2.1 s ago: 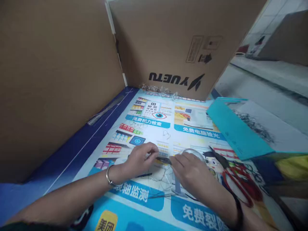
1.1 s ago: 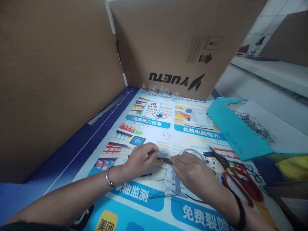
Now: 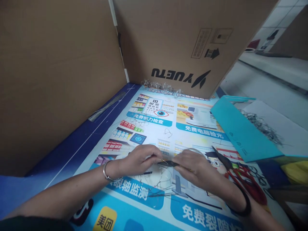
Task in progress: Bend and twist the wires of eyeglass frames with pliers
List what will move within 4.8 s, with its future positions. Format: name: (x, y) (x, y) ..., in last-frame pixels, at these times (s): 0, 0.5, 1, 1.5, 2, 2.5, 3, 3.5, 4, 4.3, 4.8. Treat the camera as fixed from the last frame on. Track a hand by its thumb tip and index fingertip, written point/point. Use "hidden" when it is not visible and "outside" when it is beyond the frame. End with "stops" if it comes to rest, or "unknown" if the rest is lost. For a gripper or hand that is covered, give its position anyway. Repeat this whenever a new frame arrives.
yellow-handled pliers: (173, 164) (176, 163) (177, 167) (178, 166) (176, 165) (174, 165) (172, 166) (173, 166) (172, 166) (180, 155) (191, 138)
thin wire eyeglass frame: (162, 165) (161, 164) (163, 166) (164, 167) (161, 166) (158, 166) (159, 167) (161, 167) (161, 168) (159, 158) (156, 151)
left hand: (160, 157)/(162, 161) (158, 157)/(160, 159) (158, 158)/(161, 162) (158, 159)/(162, 162) (157, 155)/(159, 157) (156, 156)/(158, 158) (158, 158)/(160, 161) (159, 159)/(161, 164) (160, 161)/(161, 166) (154, 150)/(156, 151) (152, 145)/(152, 146)
right hand: (177, 168)/(171, 163) (179, 165)/(173, 160) (180, 169)/(174, 163) (182, 169)/(176, 164) (180, 167)/(174, 162) (178, 168)/(171, 163) (176, 168)/(171, 166) (177, 167)/(171, 165) (176, 169)/(172, 168) (184, 158)/(180, 155) (193, 140)/(191, 139)

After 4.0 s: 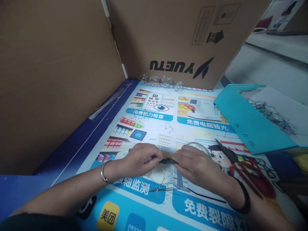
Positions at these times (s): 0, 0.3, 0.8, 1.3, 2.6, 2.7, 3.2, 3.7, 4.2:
yellow-handled pliers: (172, 161) (180, 150) (192, 132) (195, 131) (200, 134) stops
thin wire eyeglass frame: (161, 164) (158, 154) (155, 147) (155, 147) (160, 154) (161, 154) (163, 155) (163, 152) (158, 148)
left hand: (159, 157)/(160, 162) (153, 145)/(155, 147) (151, 141)/(151, 142) (150, 141)/(150, 142) (154, 149)/(157, 148) (154, 150)/(157, 150) (158, 153)/(162, 155) (154, 148)/(158, 149) (150, 142)/(155, 141)
right hand: (177, 164)/(172, 163) (185, 153)/(181, 150) (195, 134)/(193, 133) (194, 132)/(194, 129) (164, 155)/(166, 156) (164, 156)/(166, 156) (165, 158)/(167, 160) (173, 152)/(170, 152) (205, 139)/(199, 129)

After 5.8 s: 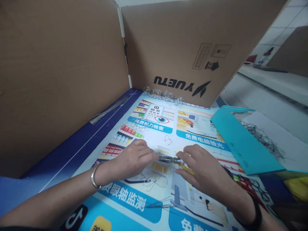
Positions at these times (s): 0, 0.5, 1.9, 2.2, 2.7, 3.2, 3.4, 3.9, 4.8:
yellow-handled pliers: (177, 161) (177, 163) (178, 167) (178, 167) (178, 167) (180, 161) (178, 163) (177, 165) (175, 165)
thin wire eyeglass frame: (158, 164) (158, 165) (159, 171) (158, 171) (159, 171) (159, 167) (157, 166) stops
left hand: (149, 156)/(158, 159) (150, 159)/(158, 162) (152, 165)/(159, 170) (151, 163)/(160, 170) (151, 166)/(160, 172) (150, 160)/(157, 165) (150, 158)/(157, 160) stops
right hand: (178, 170)/(177, 158) (177, 170)/(178, 161) (178, 171)/(180, 167) (178, 170)/(180, 167) (179, 170)/(180, 168) (180, 165)/(182, 161) (178, 167)/(179, 163) (177, 167)/(180, 166) (177, 168)/(176, 164)

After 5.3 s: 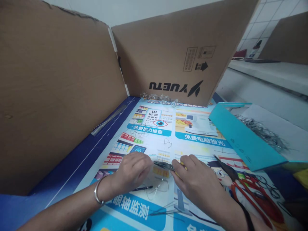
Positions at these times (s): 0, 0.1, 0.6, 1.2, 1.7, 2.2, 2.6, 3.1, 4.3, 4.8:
yellow-handled pliers: (172, 167) (172, 167) (172, 169) (174, 170) (175, 168) (173, 168) (172, 168) (170, 167) (175, 160) (171, 159)
thin wire eyeglass frame: (155, 176) (155, 176) (155, 176) (155, 175) (154, 175) (154, 176) (155, 176) (155, 175) (153, 169) (154, 166)
left hand: (148, 164)/(153, 165) (148, 163)/(152, 165) (149, 163)/(152, 165) (148, 161)/(152, 163) (148, 162)/(152, 163) (149, 162)/(152, 164) (149, 163)/(152, 166) (148, 163)/(151, 165) (146, 156)/(150, 157) (148, 152)/(151, 152)
right hand: (176, 171)/(174, 166) (176, 171)/(174, 166) (175, 173)/(173, 165) (176, 171)/(174, 167) (177, 170)/(176, 165) (175, 170)/(174, 166) (176, 171)/(174, 166) (178, 174)/(174, 164) (177, 162)/(175, 158) (175, 160)/(173, 155)

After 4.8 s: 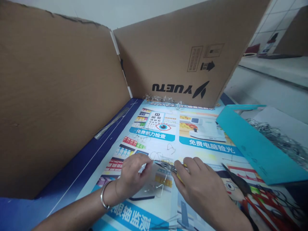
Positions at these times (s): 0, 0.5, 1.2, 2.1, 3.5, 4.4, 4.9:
yellow-handled pliers: (174, 169) (173, 169) (173, 170) (186, 163) (189, 154) (187, 153) (183, 158)
left hand: (149, 161)/(152, 161) (151, 162)/(154, 163) (151, 164)/(154, 166) (149, 165)/(153, 168) (150, 166)/(153, 169) (150, 167)/(153, 170) (151, 168)/(153, 172)
right hand: (178, 171)/(176, 165) (178, 172)/(176, 165) (180, 174)/(176, 166) (187, 165)/(185, 161) (189, 154)/(193, 159) (186, 154)/(191, 156) (185, 156)/(195, 166)

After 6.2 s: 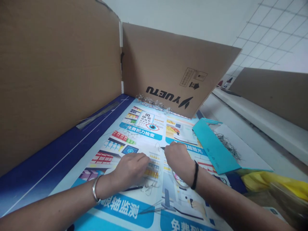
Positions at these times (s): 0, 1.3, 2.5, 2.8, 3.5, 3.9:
yellow-handled pliers: (164, 148) (168, 161) (167, 165) (168, 162) stops
thin wire eyeglass frame: (150, 169) (151, 166) (151, 167) (151, 165) (147, 162) (147, 162)
left hand: (145, 162)/(145, 166) (144, 162)/(150, 168) (150, 162)/(149, 167) (147, 160)/(151, 161) (141, 159)/(146, 156) (143, 164)/(146, 164)
right hand: (173, 153)/(171, 155) (167, 162)/(171, 163) (166, 168)/(165, 164) (167, 165)/(166, 161) (168, 163)/(168, 159) (168, 163)/(169, 160)

